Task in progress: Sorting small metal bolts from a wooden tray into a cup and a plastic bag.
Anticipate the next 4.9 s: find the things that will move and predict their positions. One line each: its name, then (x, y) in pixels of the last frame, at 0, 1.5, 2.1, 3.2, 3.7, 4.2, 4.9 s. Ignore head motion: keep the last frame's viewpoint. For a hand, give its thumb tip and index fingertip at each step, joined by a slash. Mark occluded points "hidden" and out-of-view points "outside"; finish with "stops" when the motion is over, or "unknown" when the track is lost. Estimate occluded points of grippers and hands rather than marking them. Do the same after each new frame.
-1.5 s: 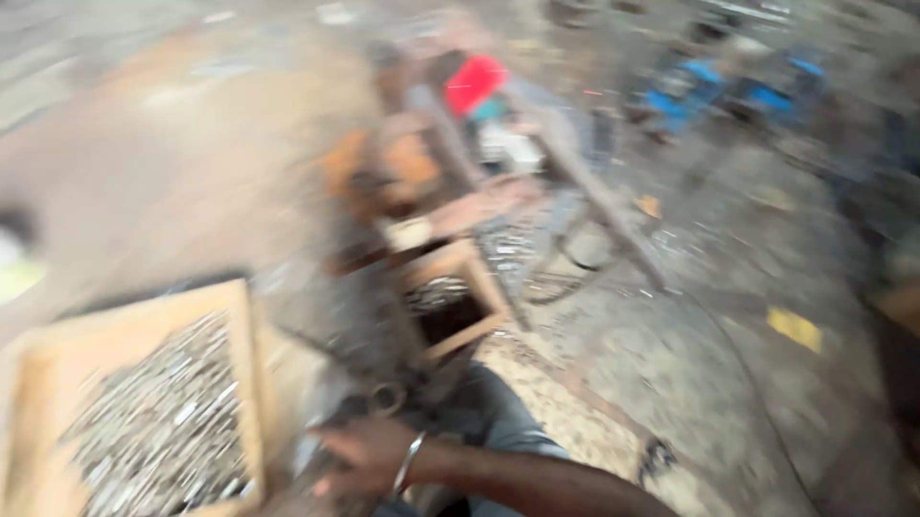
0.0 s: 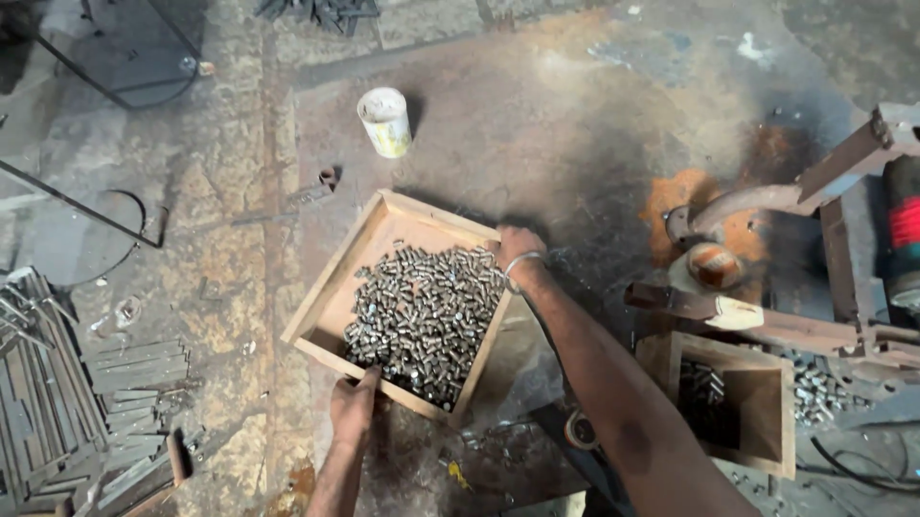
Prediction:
large shallow wooden tray of bolts: (402, 306) (395, 331) (397, 347) (421, 316) (431, 281) (428, 265) (424, 257)
left hand: (373, 366)/(379, 387) (321, 321)/(302, 326) (328, 326)/(297, 331) (346, 317)/(314, 304) (381, 411)/(363, 383) (386, 327)/(380, 310) (386, 322)/(371, 300)
right hand: (484, 242)/(498, 236) (506, 356)/(512, 362) (525, 352)/(524, 351) (526, 285)/(505, 283) (545, 286)/(526, 278) (539, 262)/(531, 256) (530, 275)/(521, 268)

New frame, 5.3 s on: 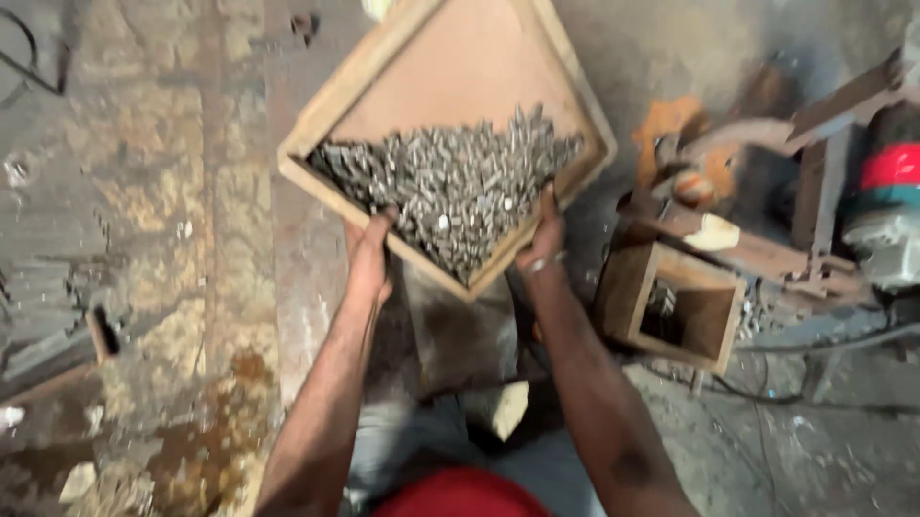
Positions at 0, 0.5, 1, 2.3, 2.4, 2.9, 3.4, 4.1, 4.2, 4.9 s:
large shallow wooden tray of bolts: (450, 136) (464, 146) (473, 146) (436, 182) (434, 179) (445, 164) stops
left hand: (392, 220)/(367, 186) (405, 215)/(365, 188) (408, 203)/(376, 178) (369, 205)/(370, 250) (367, 206)/(372, 248) (422, 297)/(422, 315) (478, 312)/(452, 299) (506, 345)/(483, 316) (512, 349)/(488, 316) (515, 358)/(501, 335)
right hand: (546, 199)/(531, 196) (548, 206)/(524, 191) (549, 206)/(528, 193) (513, 192)/(519, 209) (518, 193)/(521, 204) (566, 353)/(567, 334) (576, 393)/(594, 370) (612, 398)/(646, 379) (661, 408)/(693, 395) (702, 338)/(712, 334)

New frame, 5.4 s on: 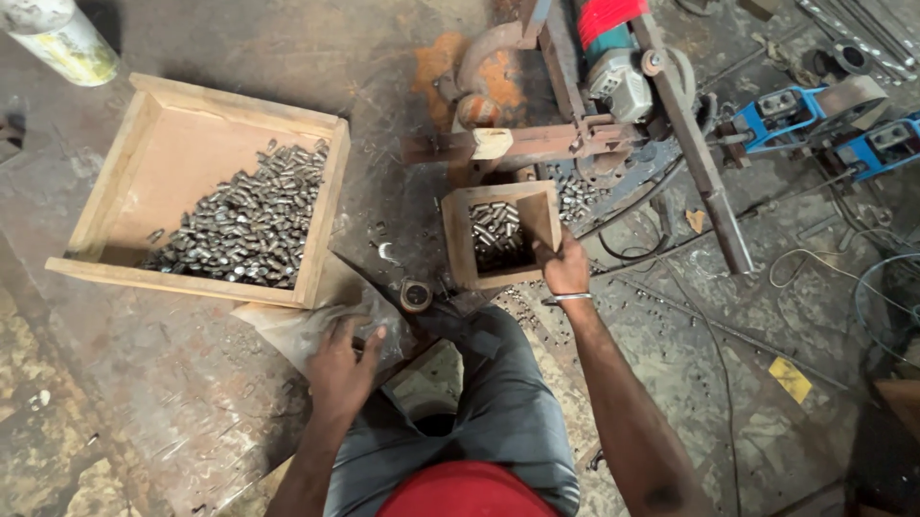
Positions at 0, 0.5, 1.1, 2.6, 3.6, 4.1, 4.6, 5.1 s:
small deep wooden box: (502, 234) (504, 237) (490, 242) (501, 229) (467, 253) stops
white plastic cup: (63, 40) (63, 40) (63, 40) (63, 40) (63, 40) (42, 68) outside (68, 293)
left hand: (381, 331)/(367, 319) (386, 334)/(372, 322) (444, 311)/(429, 295) (344, 351)/(331, 337) (75, 376)/(37, 395) (114, 361)/(45, 390) (107, 362)/(35, 389) outside/(11, 382)
right hand: (538, 245)/(545, 226) (539, 242)/(545, 226) (529, 248)/(541, 218) (531, 236)/(539, 223) (291, 266)/(303, 223) (31, 113)/outside outside (29, 350)/(31, 324)

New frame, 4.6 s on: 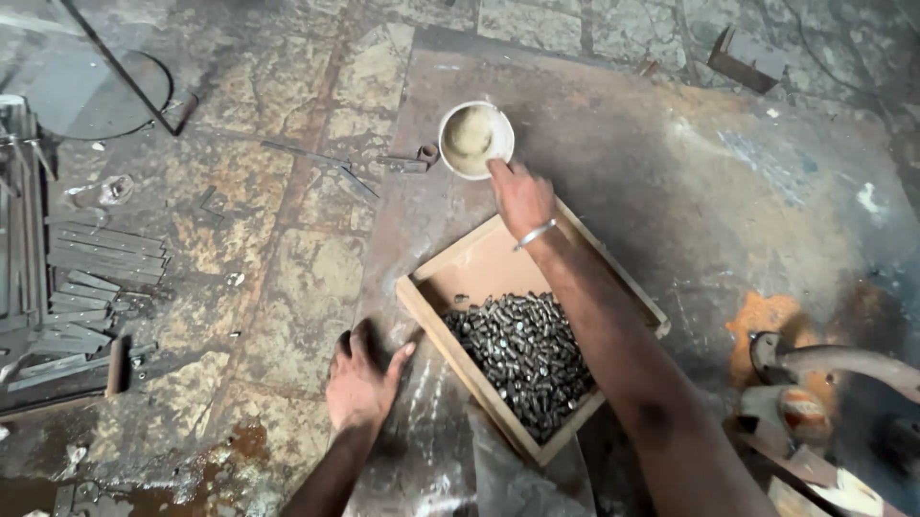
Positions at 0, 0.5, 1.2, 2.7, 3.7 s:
white plastic cup: (476, 141) (450, 272) (429, 441) (450, 453) (409, 458)
left hand: (411, 348)/(352, 322) (344, 309)/(337, 299) outside/(356, 489) outside/(401, 508) outside
right hand: (491, 175)/(491, 164) (463, 353)/(476, 334) outside outside/(498, 502) outside/(472, 478)

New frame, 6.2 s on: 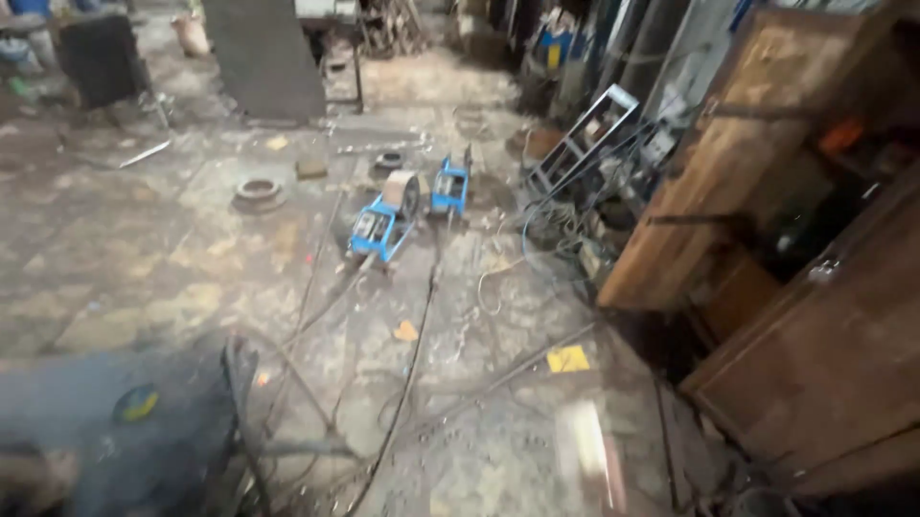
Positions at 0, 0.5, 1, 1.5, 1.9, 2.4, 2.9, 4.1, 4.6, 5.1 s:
white plastic cup: (582, 445) (571, 173) (564, 268) (558, 361) (508, 231) (431, 457) outside hidden outside outside
right hand: (571, 315)/(603, 285) (566, 180)/(602, 148) (588, 512)/(627, 481) (599, 241)/(652, 198) (514, 204)/(571, 107) (541, 376)/(526, 313) outside outside outside outside

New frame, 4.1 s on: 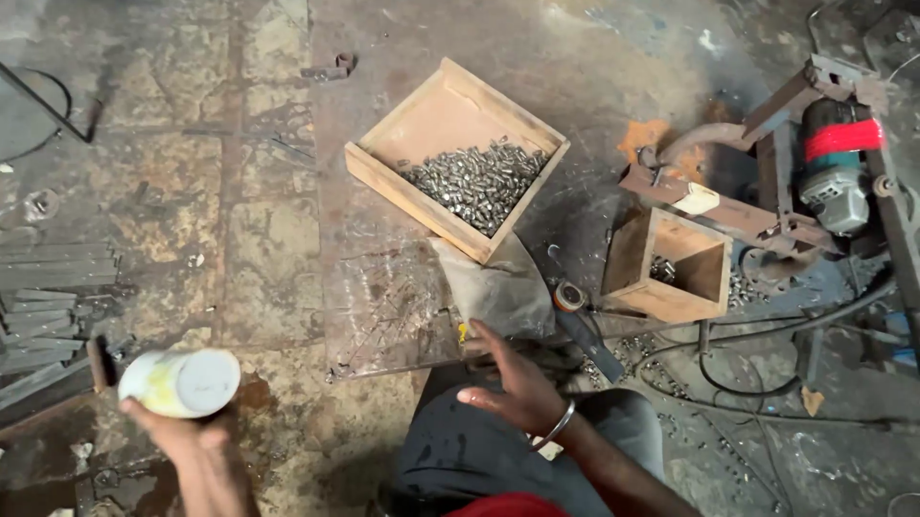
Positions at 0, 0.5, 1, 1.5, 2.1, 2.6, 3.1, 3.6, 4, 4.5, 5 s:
large shallow wooden tray of bolts: (457, 161) (457, 161) (457, 161) (455, 185) (453, 145) (408, 124) (406, 146) (409, 153) (415, 159) (419, 164) (419, 176)
white plastic cup: (180, 383) (419, 262) (448, 257) stops
left hand: (111, 429)/(135, 342) (434, 303)/(372, 263) (405, 255)/(357, 230) (419, 204)/(404, 217) (397, 160)/(398, 168) (355, 167)/(354, 170) (354, 213)/(342, 213) (354, 225)/(360, 225) (372, 236)/(375, 233) stops
right hand: (464, 398)/(478, 320) (505, 348)/(518, 295) (535, 211)/(539, 214) (511, 210)/(515, 219) (511, 187)/(520, 176) (493, 155)/(509, 134) (525, 166)/(492, 160) (529, 168)/(499, 156) (536, 180)/(510, 172) (528, 211)/(496, 213) (526, 202)/(481, 198)

